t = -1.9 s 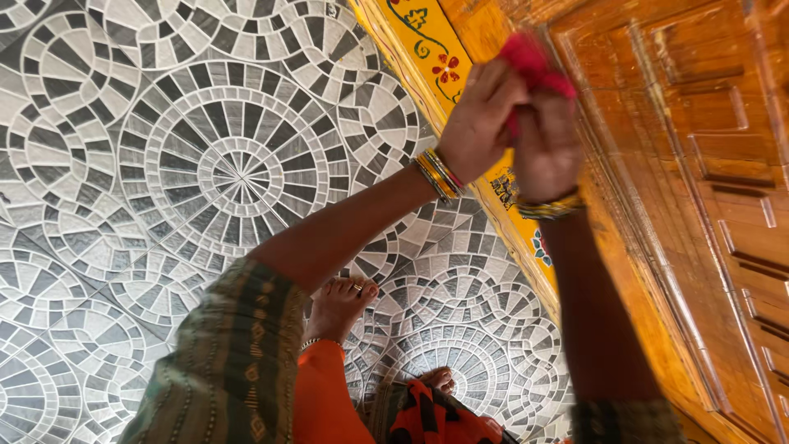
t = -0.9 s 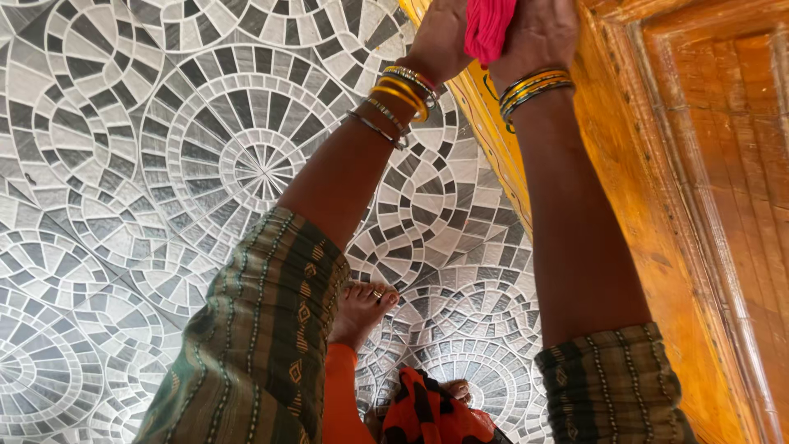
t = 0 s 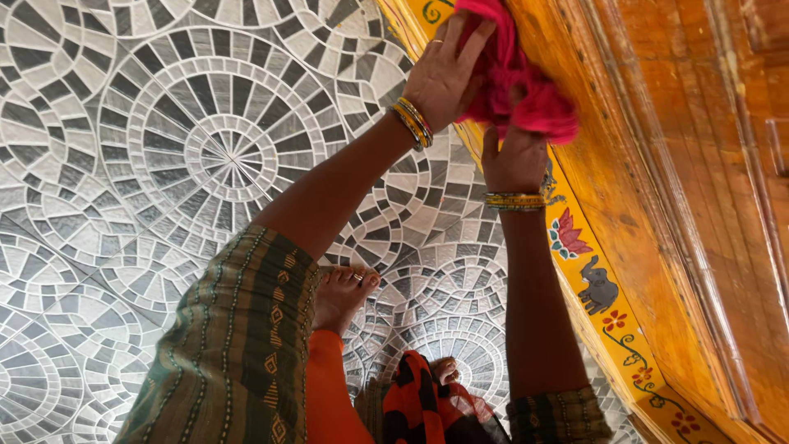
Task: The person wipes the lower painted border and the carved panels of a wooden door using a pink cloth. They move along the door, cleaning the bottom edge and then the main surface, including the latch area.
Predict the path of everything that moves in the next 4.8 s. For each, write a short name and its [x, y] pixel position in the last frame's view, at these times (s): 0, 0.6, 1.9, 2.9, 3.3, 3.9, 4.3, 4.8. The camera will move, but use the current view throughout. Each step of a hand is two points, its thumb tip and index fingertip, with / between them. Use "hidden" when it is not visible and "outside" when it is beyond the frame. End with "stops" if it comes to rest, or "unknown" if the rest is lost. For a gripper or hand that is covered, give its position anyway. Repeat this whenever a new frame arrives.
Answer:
pink cloth: [512, 80] [509, 78] [479, 60] [585, 257] [579, 223] [582, 242] [656, 279] [766, 401]
left hand: [479, 81]/[491, 25] [493, 95]/[506, 56] [452, 47]/[467, 6] [540, 244]/[562, 241] [534, 231]/[545, 228] outside outside outside
right hand: [486, 130]/[516, 83] [470, 142]/[508, 105] [470, 156]/[497, 104] [587, 278]/[612, 281] [556, 234]/[597, 233] [593, 251]/[602, 235] [647, 290]/[679, 278] [764, 411]/outside

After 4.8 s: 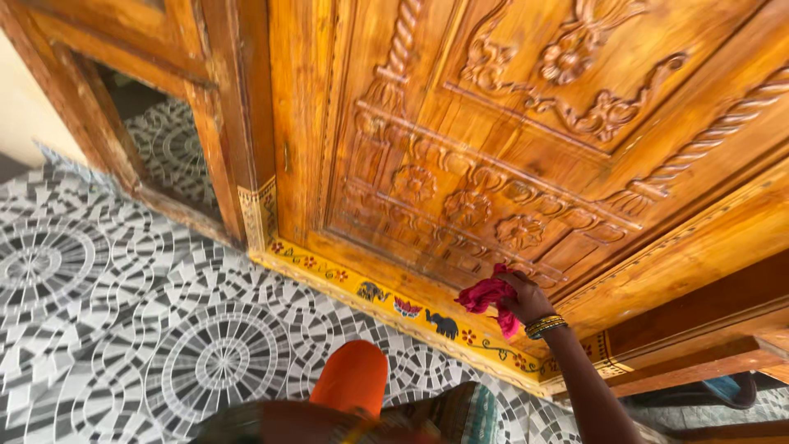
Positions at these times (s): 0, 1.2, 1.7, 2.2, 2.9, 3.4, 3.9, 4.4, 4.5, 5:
pink cloth: [491, 296] [466, 300] [515, 253] [483, 259] [487, 264] [505, 253] [464, 272] [572, 114] [602, 52] outside
left hand: [456, 410]/[451, 343] [495, 270]/[484, 228] [452, 269]/[448, 276] [475, 200]/[454, 167] [476, 217]/[485, 213] [438, 289]/[447, 302] [456, 257]/[457, 242] [560, 131]/[590, 66] [590, 67]/outside outside
right hand: [503, 302]/[498, 275] [507, 227]/[494, 216] [624, 224]/[618, 210] [504, 257]/[504, 246] [535, 245]/[527, 235] [518, 221]/[520, 213] [466, 294]/[500, 245] [556, 146]/[606, 81] [592, 84]/[645, 11] [578, 4]/outside

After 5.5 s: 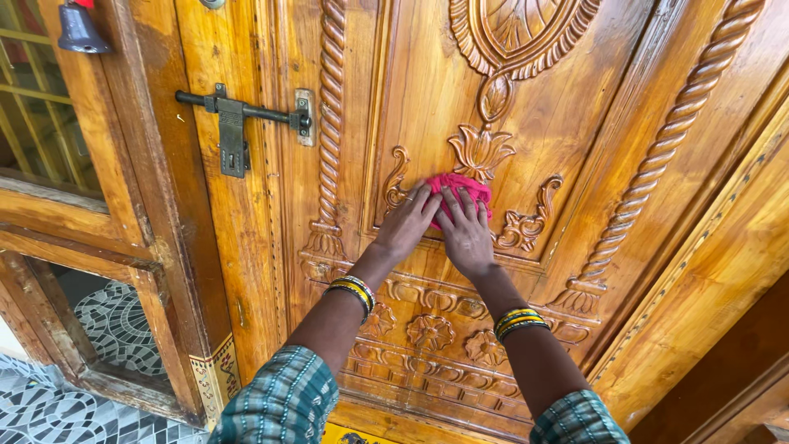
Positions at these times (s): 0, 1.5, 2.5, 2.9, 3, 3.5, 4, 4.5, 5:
pink cloth: [455, 197] [395, 101] [361, 225] [339, 56] [331, 51] [342, 89] [344, 111] [316, 207] [314, 166]
left hand: [424, 213]/[437, 189] [361, 126]/[378, 86] [342, 246]/[345, 214] [325, 102]/[329, 61] [323, 85]/[323, 51] [333, 133]/[337, 76] [336, 143]/[343, 124] [306, 237]/[313, 215] [303, 203]/[305, 160]
right hand: [448, 228]/[438, 198] [392, 132]/[377, 99] [362, 255]/[349, 238] [343, 111]/[332, 75] [338, 101]/[324, 64] [343, 131]/[342, 99] [342, 164]/[340, 144] [328, 243]/[316, 227] [318, 210]/[311, 182]

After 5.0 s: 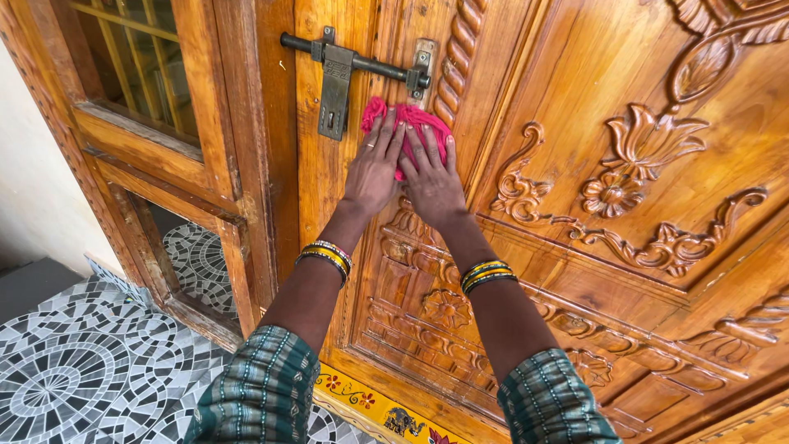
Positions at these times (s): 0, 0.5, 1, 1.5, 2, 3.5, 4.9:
pink cloth: [409, 131] [382, 209] [500, 157] [450, 259] [598, 207] [618, 271] [700, 295]
left hand: [390, 174]/[400, 122] [368, 236]/[374, 207] [460, 213]/[483, 163] [448, 295]/[452, 260] [566, 269]/[598, 212] [590, 302]/[615, 276] [662, 312]/[691, 293]
right hand: [406, 184]/[403, 150] [386, 251]/[377, 225] [479, 218]/[479, 179] [462, 304]/[456, 279] [583, 264]/[594, 220] [605, 318]/[626, 288] [655, 323]/[706, 294]

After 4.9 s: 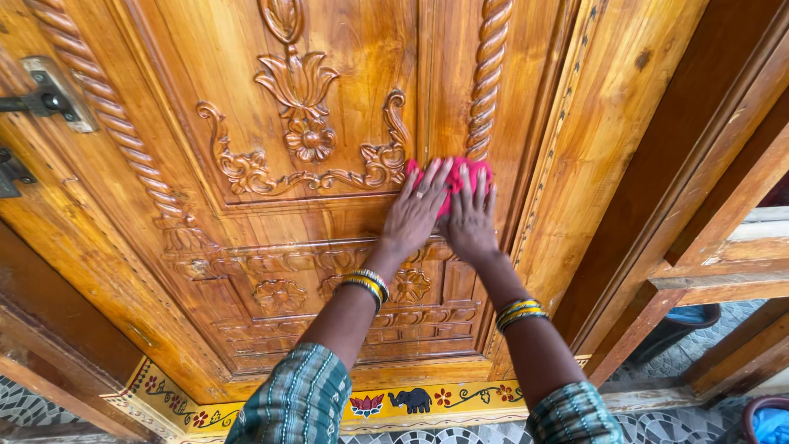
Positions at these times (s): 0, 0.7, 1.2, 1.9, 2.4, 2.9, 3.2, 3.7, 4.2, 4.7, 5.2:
pink cloth: [452, 180] [439, 204] [450, 128] [454, 226] [444, 237] [425, 100] [389, 117] outside [399, 45] [400, 109] [416, 110]
left hand: [432, 207]/[444, 182] [432, 224]/[443, 195] [432, 158]/[448, 120] [428, 250]/[441, 224] [423, 262]/[436, 235] [407, 136]/[424, 97] [368, 147]/[378, 107] [382, 32]/outside [388, 86]/[398, 37] [379, 134]/[397, 91] [394, 132]/[418, 88]
right hand: [437, 219]/[457, 178] [443, 222]/[450, 185] [431, 168]/[453, 112] [429, 257]/[447, 220] [422, 270]/[441, 230] [410, 155]/[427, 97] [372, 170]/[382, 109] [397, 46]/outside [390, 126]/[406, 38] [381, 171]/[405, 99] [440, 128]/[432, 110]

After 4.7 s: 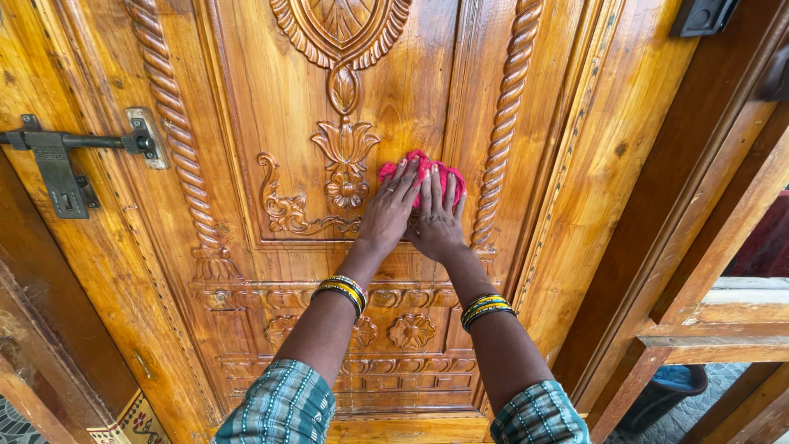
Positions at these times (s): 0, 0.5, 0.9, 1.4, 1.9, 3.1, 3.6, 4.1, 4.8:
pink cloth: [423, 180] [438, 182] [512, 67] [496, 142] [480, 207] [542, 128] [515, 242] [503, 274] [588, 95]
left hand: [405, 199]/[422, 167] [419, 197]/[441, 166] [495, 106]/[518, 51] [485, 183]/[493, 136] [460, 237]/[480, 201] [526, 151]/[537, 111] [500, 270]/[507, 238] [488, 298]/[492, 280] [552, 136]/[577, 97]
right hand: [403, 229]/[427, 173] [456, 196]/[451, 183] [500, 123]/[525, 56] [470, 195]/[501, 144] [458, 262]/[483, 212] [529, 159]/[546, 117] [499, 275]/[516, 244] [490, 303]/[502, 281] [563, 141]/[591, 96]

